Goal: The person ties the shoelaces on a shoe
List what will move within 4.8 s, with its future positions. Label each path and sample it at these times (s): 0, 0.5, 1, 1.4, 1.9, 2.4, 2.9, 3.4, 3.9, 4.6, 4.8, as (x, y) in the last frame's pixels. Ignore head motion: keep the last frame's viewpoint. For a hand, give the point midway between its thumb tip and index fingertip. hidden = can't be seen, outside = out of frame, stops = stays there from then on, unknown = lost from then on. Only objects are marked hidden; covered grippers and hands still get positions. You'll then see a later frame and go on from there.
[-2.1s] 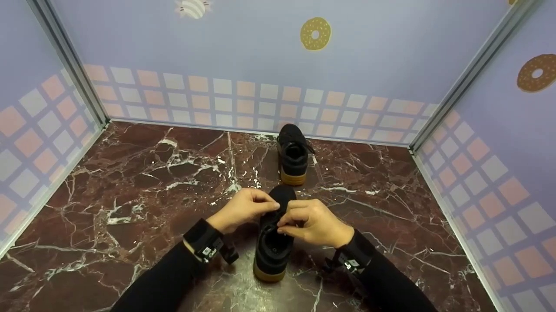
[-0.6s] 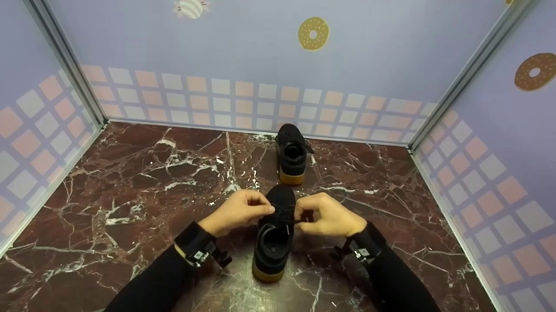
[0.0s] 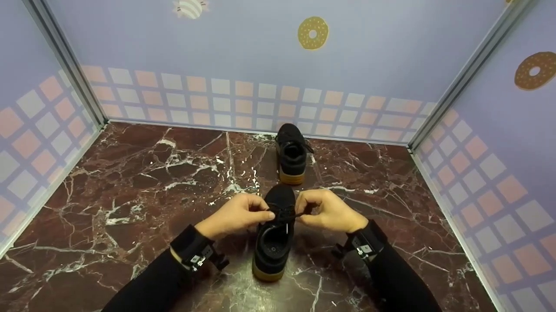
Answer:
right hand: (296, 213) (299, 212) (300, 211) (298, 211) (297, 215) (302, 216) (306, 213) (299, 206) (288, 223) stops

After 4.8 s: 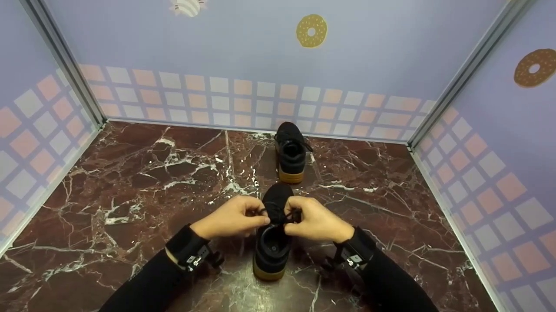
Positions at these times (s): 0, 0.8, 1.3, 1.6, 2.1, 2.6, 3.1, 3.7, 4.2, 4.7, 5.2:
right hand: (286, 219) (291, 211) (297, 213) (296, 214) (303, 213) (304, 209) (295, 212) (296, 218) (298, 215) (306, 211) (308, 214)

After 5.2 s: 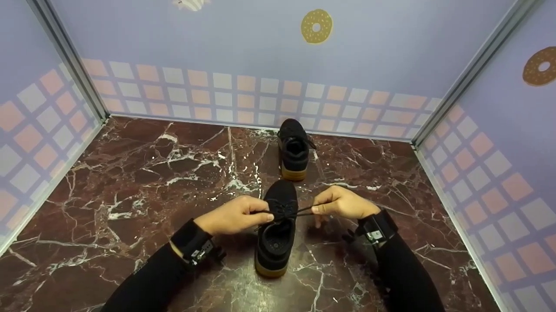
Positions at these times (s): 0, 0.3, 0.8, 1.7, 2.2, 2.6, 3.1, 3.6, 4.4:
left hand: (265, 218) (263, 219) (263, 218) (260, 216) (262, 215) (251, 210) (255, 229) stops
right hand: (311, 211) (312, 212) (312, 211) (314, 212) (312, 211) (313, 217) (317, 240) (299, 237) (289, 233)

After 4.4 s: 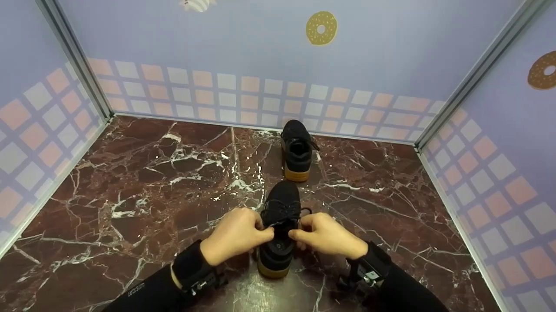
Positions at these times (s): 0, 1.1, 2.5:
black sneaker with tan sole: (280, 231) (266, 185) (264, 155)
left hand: (262, 232) (250, 181) (250, 149)
right hand: (292, 234) (281, 182) (274, 151)

